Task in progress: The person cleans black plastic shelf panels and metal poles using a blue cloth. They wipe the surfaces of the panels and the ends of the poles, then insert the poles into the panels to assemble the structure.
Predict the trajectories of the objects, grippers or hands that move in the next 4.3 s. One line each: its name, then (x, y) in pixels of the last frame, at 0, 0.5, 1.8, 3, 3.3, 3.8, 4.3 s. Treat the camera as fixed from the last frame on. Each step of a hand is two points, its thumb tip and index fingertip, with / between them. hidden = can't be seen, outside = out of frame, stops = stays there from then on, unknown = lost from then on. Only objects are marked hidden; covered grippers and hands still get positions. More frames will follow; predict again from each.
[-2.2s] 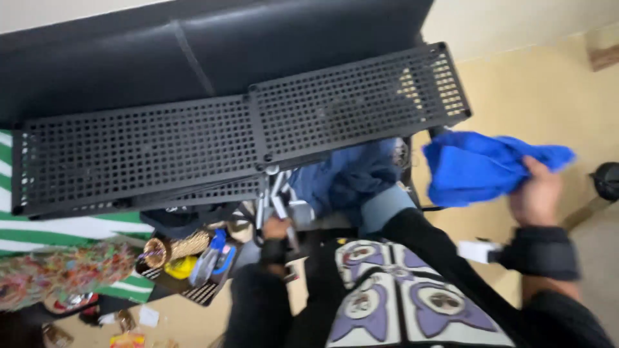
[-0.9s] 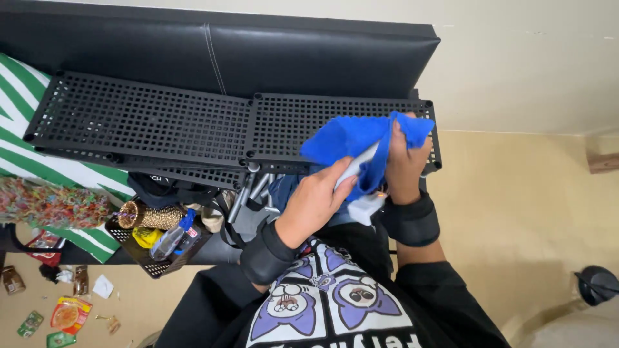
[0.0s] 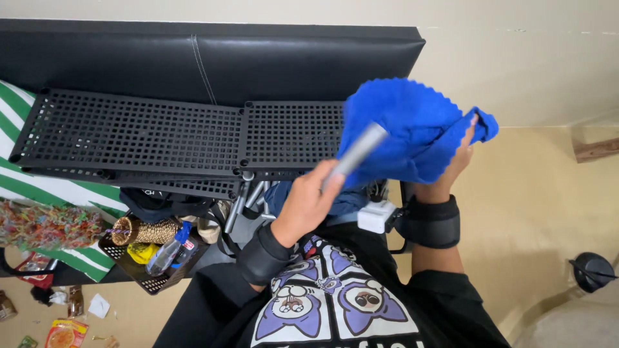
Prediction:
blue cloth: (411, 130) (332, 151) (340, 186) (349, 181) (388, 190) (343, 189) (324, 181)
gray metal pole: (352, 159) (353, 150) (311, 185) (348, 170) (407, 176) (483, 203) (469, 188)
left hand: (343, 179)/(343, 167) (341, 180)/(345, 166) (284, 202)/(296, 180) (337, 179)/(333, 162) (371, 216)/(375, 165) (354, 196)/(361, 187) (354, 184)/(374, 172)
right hand: (473, 115)/(439, 105) (353, 160)/(348, 151) (335, 209)/(327, 175) (328, 202)/(343, 160) (384, 175)/(393, 161) (491, 202)/(496, 205) (467, 191)/(485, 194)

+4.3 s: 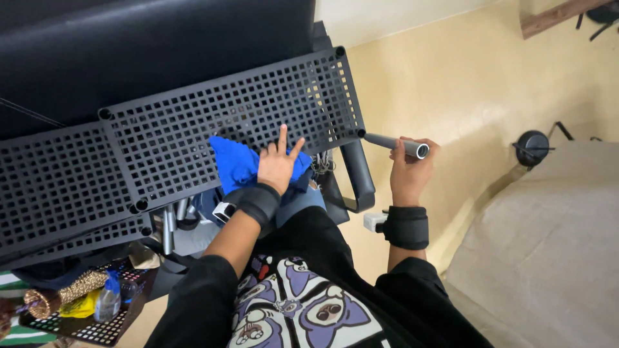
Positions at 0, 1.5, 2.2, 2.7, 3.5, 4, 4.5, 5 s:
blue cloth: (250, 166) (253, 165) (269, 179) (313, 183) (272, 158) (163, 202) (202, 166) (246, 136)
gray metal pole: (397, 145) (402, 120) (363, 138) stops
gray metal pole: hidden hidden hidden (216, 206) (217, 232) (154, 200) (196, 201) (238, 202)
left hand: (285, 159)/(302, 139) (289, 170)/(300, 155) (256, 220)/(256, 187) (220, 207)/(221, 203) (217, 250)/(215, 253) (184, 235)/(174, 215) (244, 205)/(240, 205) (237, 229)/(241, 206)
right hand: (399, 142)/(416, 141) (373, 125)/(382, 118) (290, 181)/(283, 169) (329, 189)/(315, 171) (284, 163)/(287, 138) (219, 190)/(197, 178) (197, 186)/(211, 132) (244, 131)/(243, 101)

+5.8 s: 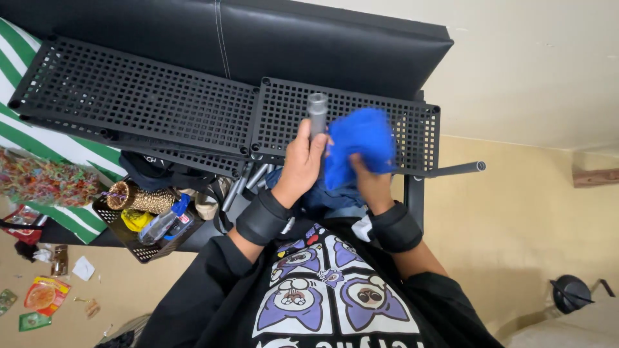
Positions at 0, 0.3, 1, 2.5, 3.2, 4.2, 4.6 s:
blue cloth: (358, 143) (354, 137) (365, 169) (355, 210) (382, 180) (366, 137) (365, 139)
gray metal pole: (317, 121) (317, 148) (315, 202) (365, 149) (455, 119) (458, 114) (453, 118)
left hand: (324, 132)/(326, 130) (334, 173)/(334, 169) (340, 190)/(333, 202) (355, 159)/(361, 155) (354, 180)/(359, 177) (351, 155)/(356, 141) (352, 157)/(357, 142)
right hand: (345, 158)/(350, 143) (349, 152)/(357, 127) (363, 168)/(364, 139) (371, 180)/(374, 156) (466, 112)/(475, 109) (465, 110)/(471, 107) (460, 112)/(475, 111)

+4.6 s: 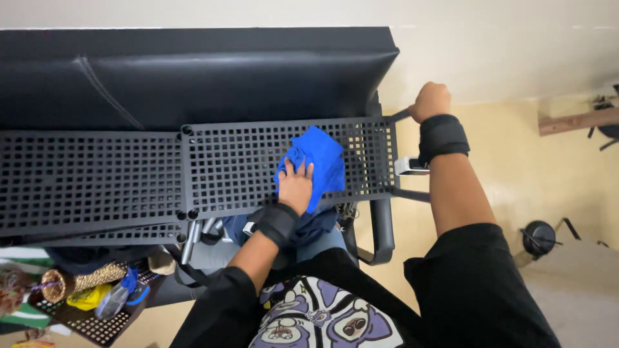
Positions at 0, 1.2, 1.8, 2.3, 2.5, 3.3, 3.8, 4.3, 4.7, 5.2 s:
blue cloth: (314, 162) (322, 206) (332, 211) (316, 206) (299, 192) (232, 184) (275, 163) (285, 171) (269, 190) (240, 201)
gray metal pole: (403, 114) (370, 102) stops
gray metal pole: hidden hidden hidden (232, 238) (219, 228) (265, 162) (256, 198) (252, 202) (228, 208) (246, 207)
left hand: (307, 180)/(310, 162) (238, 221)/(235, 215) (244, 227)/(241, 221) (232, 237)/(222, 228) (212, 239)/(201, 236) (259, 204)/(250, 199) (254, 217)/(248, 204) (246, 217)/(241, 201) (247, 209)/(241, 195) (260, 215)/(259, 208)
right hand: (411, 105)/(425, 102) (348, 215)/(343, 196) (353, 220)/(351, 201) (330, 211)/(332, 192) (315, 198)/(316, 175) (252, 171)/(250, 156) (295, 138)/(293, 126) (307, 145)/(301, 132) (284, 168)/(277, 160) (263, 194)/(259, 170)

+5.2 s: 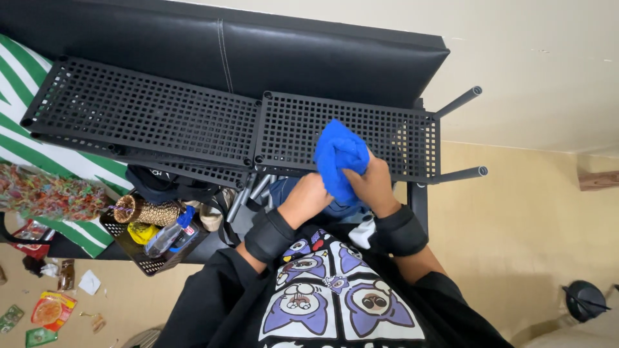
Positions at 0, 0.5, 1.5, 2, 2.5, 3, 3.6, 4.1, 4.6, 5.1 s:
blue cloth: (340, 159) (355, 162) (289, 133) (299, 178) (302, 180) (300, 183) (297, 184) (308, 179) stops
gray metal pole: (334, 173) (337, 180) (277, 156) (311, 100) (288, 99) (275, 94) (276, 90) (256, 83) (295, 81) (295, 83)
left hand: (335, 189)/(335, 183) (338, 190)/(330, 181) (266, 144)/(275, 138) (301, 170)/(288, 158) (300, 181)/(300, 162) (302, 184)/(300, 163) (300, 184)/(302, 164) (307, 190)/(302, 161) (306, 190)/(299, 162) (303, 185)/(301, 159)
right hand: (346, 168)/(348, 145) (369, 151)/(365, 156) (300, 186)/(305, 152) (319, 121)/(325, 102) (297, 108)/(295, 97) (276, 85)/(284, 79) (280, 79)/(289, 83) (267, 77)/(277, 71) (295, 75)/(303, 66) (298, 82)/(301, 71)

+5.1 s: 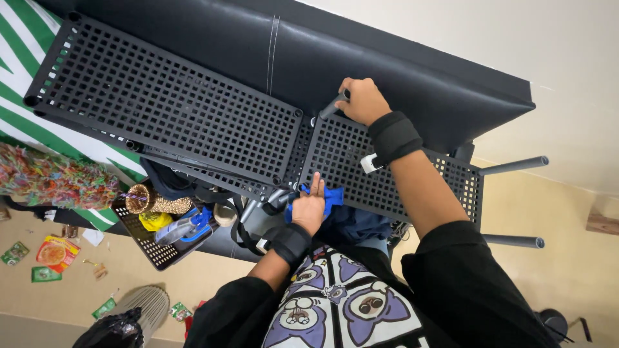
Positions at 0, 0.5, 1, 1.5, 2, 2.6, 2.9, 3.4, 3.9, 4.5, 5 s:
blue cloth: (324, 198) (325, 200) (322, 200) (316, 211) (305, 206) (295, 204) (301, 203) (314, 203) (360, 210) (388, 225) (388, 228)
gray metal pole: (513, 241) (513, 241) (513, 241) (513, 241) (525, 255) (495, 243) (494, 242) (492, 235) stops
gray metal pole: (515, 166) (515, 166) (515, 166) (515, 166) (541, 166) (510, 161) (514, 159) (513, 152) stops
gray metal pole: (333, 106) (332, 111) (334, 105) (334, 105) (319, 98) (298, 95) (298, 92) (304, 81) stops
black perforated shelf panel: (392, 177) (392, 177) (392, 177) (392, 177) (392, 173) (371, 170) (375, 165) (385, 167) (374, 157) stops
left hand: (317, 206)/(319, 179) (316, 203)/(320, 180) (316, 214)/(315, 180) (318, 196)/(306, 170) (308, 185)/(291, 173) (296, 181)/(277, 168) (305, 179)/(289, 144) (308, 193)/(297, 176) (361, 235)/(363, 205) (262, 207)/(259, 200) (291, 201)/(277, 193)
right hand: (336, 105)/(342, 93) (334, 106)/(340, 97) (396, 186)/(399, 173) (463, 243)/(475, 241) (468, 229)/(473, 221) (448, 223)/(454, 215) (451, 218)/(455, 212) (438, 239)/(449, 250) (357, 226)/(366, 193) (389, 238)/(402, 224) (390, 246)/(402, 234)

